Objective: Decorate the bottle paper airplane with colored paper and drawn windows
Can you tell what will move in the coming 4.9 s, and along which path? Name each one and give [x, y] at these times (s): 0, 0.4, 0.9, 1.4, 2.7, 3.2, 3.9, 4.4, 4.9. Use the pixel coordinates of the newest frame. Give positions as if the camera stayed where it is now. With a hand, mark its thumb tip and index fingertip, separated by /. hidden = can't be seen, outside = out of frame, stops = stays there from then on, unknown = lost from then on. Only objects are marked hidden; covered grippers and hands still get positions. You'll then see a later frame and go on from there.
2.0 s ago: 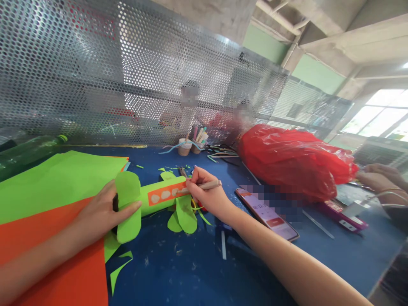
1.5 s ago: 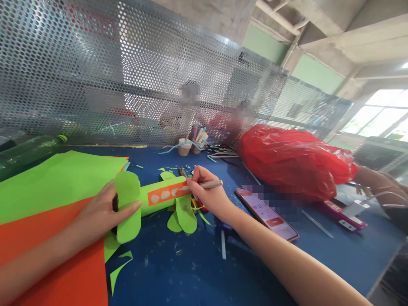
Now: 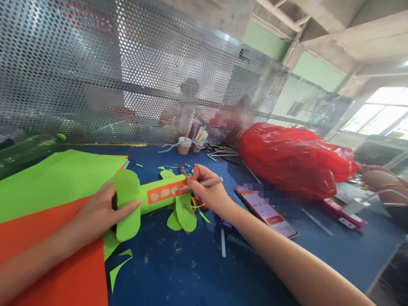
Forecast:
gray marker pen: [201, 184] [201, 184] [200, 185] [199, 185] [198, 186] [201, 186] [201, 185] [203, 182] [208, 181]

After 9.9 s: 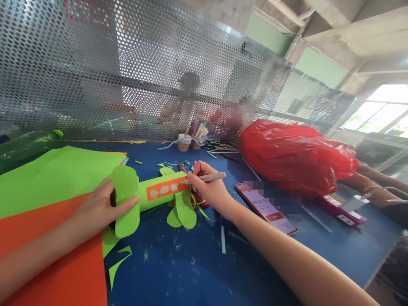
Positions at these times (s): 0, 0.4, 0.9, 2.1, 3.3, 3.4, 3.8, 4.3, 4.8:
right hand: [187, 174]/[196, 179] [187, 174]/[195, 179] [187, 177]/[195, 180] [187, 178]/[195, 181] [189, 166]/[193, 177] [186, 170]/[192, 178] [185, 172]/[194, 177] [187, 176]/[194, 177] [188, 174]/[197, 178]

